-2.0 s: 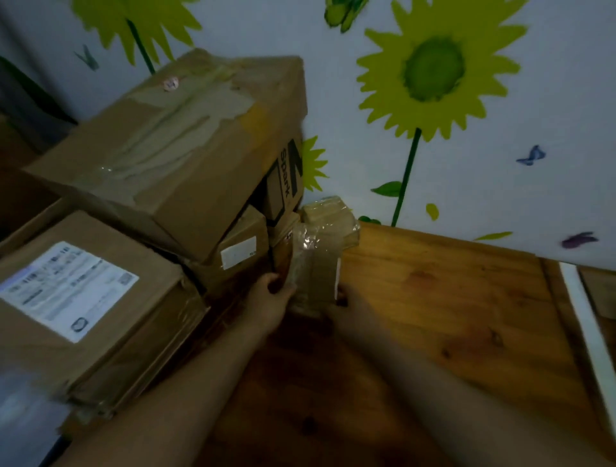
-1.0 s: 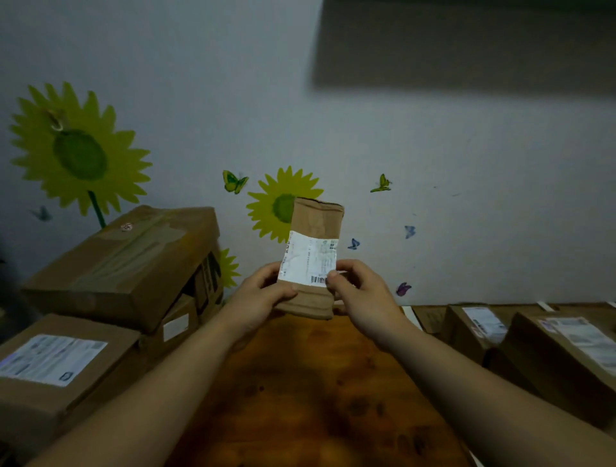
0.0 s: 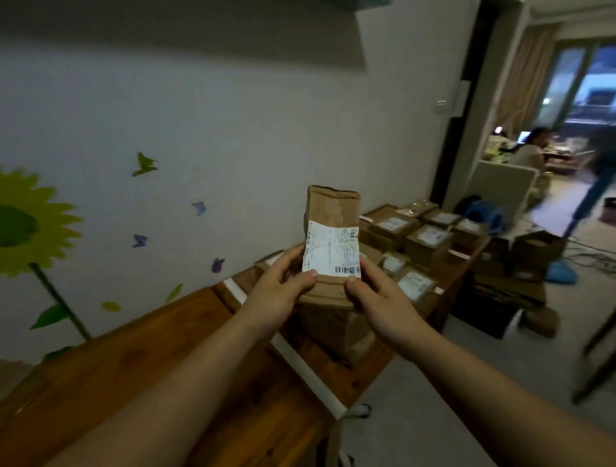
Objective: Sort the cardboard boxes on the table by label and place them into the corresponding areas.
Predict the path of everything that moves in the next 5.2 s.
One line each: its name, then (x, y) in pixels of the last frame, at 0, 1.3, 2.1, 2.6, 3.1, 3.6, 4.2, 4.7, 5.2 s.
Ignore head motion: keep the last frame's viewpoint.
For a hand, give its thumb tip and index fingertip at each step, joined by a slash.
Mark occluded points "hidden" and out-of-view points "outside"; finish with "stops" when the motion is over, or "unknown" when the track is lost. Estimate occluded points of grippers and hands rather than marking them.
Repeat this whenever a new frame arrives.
small narrow cardboard box with wraparound white label: (331, 246) (541, 227) (486, 239) (467, 246) (460, 240) (481, 234) hidden hidden hidden
left hand: (314, 265)/(308, 237) (518, 230)/(505, 216) (481, 256)/(458, 246) (460, 259)/(440, 256) (450, 250)/(429, 249) (453, 225)/(426, 220) (436, 321)/(386, 323) outside unknown
right hand: (347, 276)/(341, 247) (562, 222)/(567, 218) (482, 247)/(470, 236) (464, 253)/(454, 245) (453, 244)/(445, 238) (455, 211)/(437, 210) (409, 274)/(367, 257) (158, 377)/(112, 346) outside

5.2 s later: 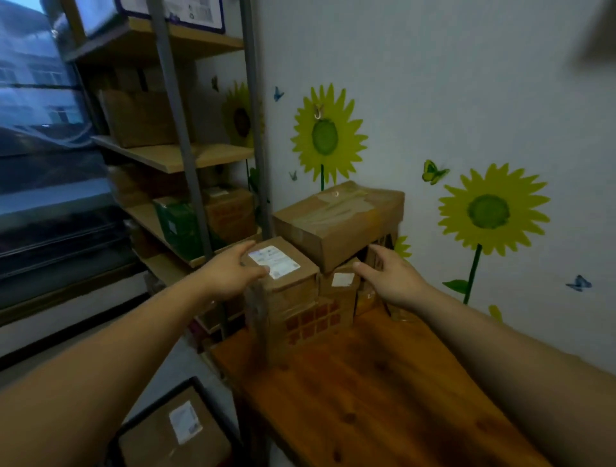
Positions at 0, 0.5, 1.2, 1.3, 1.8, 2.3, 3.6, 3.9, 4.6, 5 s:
large flat cardboard box with yellow tape and round blue sticker: (339, 221) (336, 218) (355, 193) (364, 188) (431, 225) (532, 281) (511, 259) (591, 277) hidden hidden
left hand: (269, 264)/(255, 236) (288, 208)/(276, 198) (302, 190)/(297, 182) (308, 188)/(301, 177) (363, 205)/(365, 181) (424, 197)/(453, 227) (395, 293)/(400, 241) (455, 310)/(459, 256) unknown
right hand: (349, 256)/(368, 238) (328, 215)/(360, 213) (355, 212)/(376, 193) (363, 207)/(383, 192) (446, 212)/(492, 201) outside (563, 383)/outside outside unknown

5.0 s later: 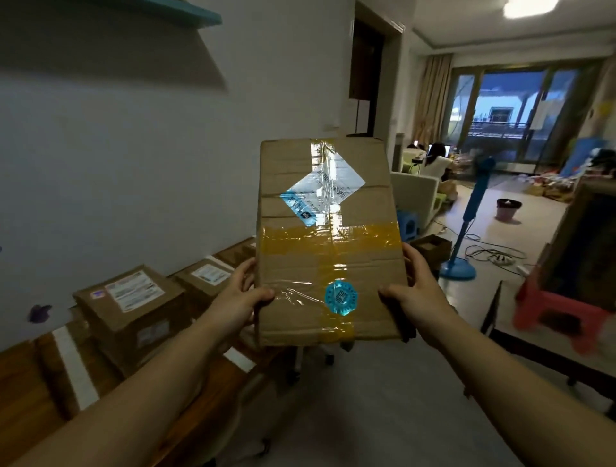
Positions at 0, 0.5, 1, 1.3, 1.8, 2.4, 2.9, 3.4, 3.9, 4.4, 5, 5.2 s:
large flat cardboard box with yellow tape and round blue sticker: (330, 241) (359, 209) (348, 184) (335, 191) (299, 220) (266, 213) (255, 228) (244, 268) (252, 280) (247, 279) stops
left hand: (275, 288)/(255, 252) (328, 238)/(316, 220) (324, 206)/(311, 194) (322, 201)/(301, 200) (283, 211)/(259, 216) (236, 211)/(205, 210) (247, 244)/(228, 252) (249, 291)/(215, 293) (260, 305)/(227, 312) (253, 301)/(222, 306) (254, 300)/(222, 296) (245, 286)/(216, 284)
right hand: (378, 287)/(397, 239) (392, 240)/(409, 211) (376, 202)/(388, 181) (366, 186)/(377, 170) (335, 189)/(339, 183) (309, 190)/(314, 186) (284, 211)/(277, 201) (274, 258)/(263, 242) (280, 262)/(272, 251) (275, 261)/(267, 251) (273, 267)/(264, 257) (269, 261)/(262, 250)

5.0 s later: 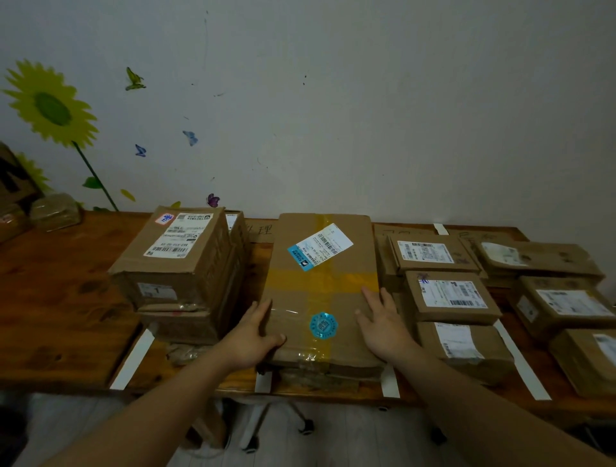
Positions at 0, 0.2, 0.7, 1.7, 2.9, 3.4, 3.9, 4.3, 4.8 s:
left hand: (286, 334)/(267, 294) (278, 310)/(261, 277) (67, 253)/(55, 206) outside outside outside outside outside outside/(108, 349)
right hand: (355, 306)/(363, 280) (350, 296)/(363, 269) (177, 234)/(196, 208) outside outside outside outside outside unknown

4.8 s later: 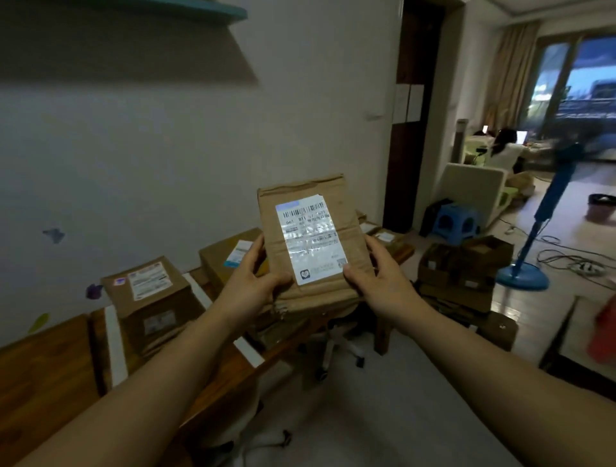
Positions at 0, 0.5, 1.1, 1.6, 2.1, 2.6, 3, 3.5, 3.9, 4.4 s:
medium cardboard box with purple-cornered white label: (313, 244) (355, 217) (345, 208) (321, 226) (306, 227) (298, 221) stops
left hand: (291, 271)/(266, 228) (352, 233)/(324, 211) (343, 217)/(326, 212) (315, 225)/(305, 219) (292, 216)/(274, 218) (293, 220)/(275, 213) (292, 214)/(277, 210) (250, 212)/(226, 205) (131, 298)/(64, 298) outside
right hand: (341, 260)/(355, 226) (376, 215)/(382, 200) (362, 206)/(361, 194) (335, 208)/(334, 206) (320, 213)/(320, 208) (313, 207)/(311, 202) (308, 205)/(307, 203) (268, 195)/(257, 195) (171, 241)/(150, 237) outside

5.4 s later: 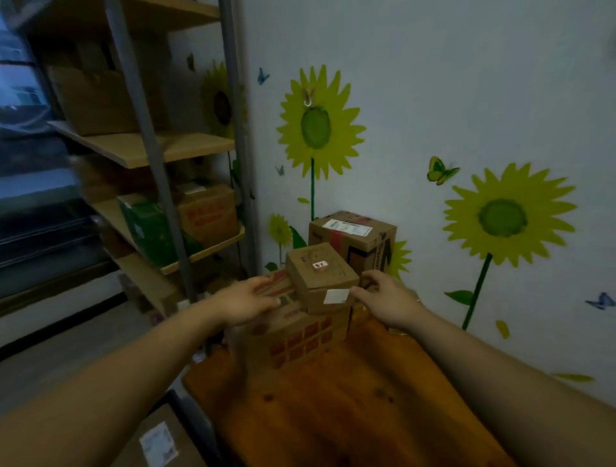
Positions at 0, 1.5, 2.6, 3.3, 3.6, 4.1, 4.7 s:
small cardboard box with blue-cornered label and white side sticker: (321, 276) (401, 307) hidden hidden hidden outside outside
left hand: (284, 299)/(277, 281) (353, 257)/(360, 271) unknown
right hand: (349, 283)/(359, 272) (442, 317)/(451, 319) unknown

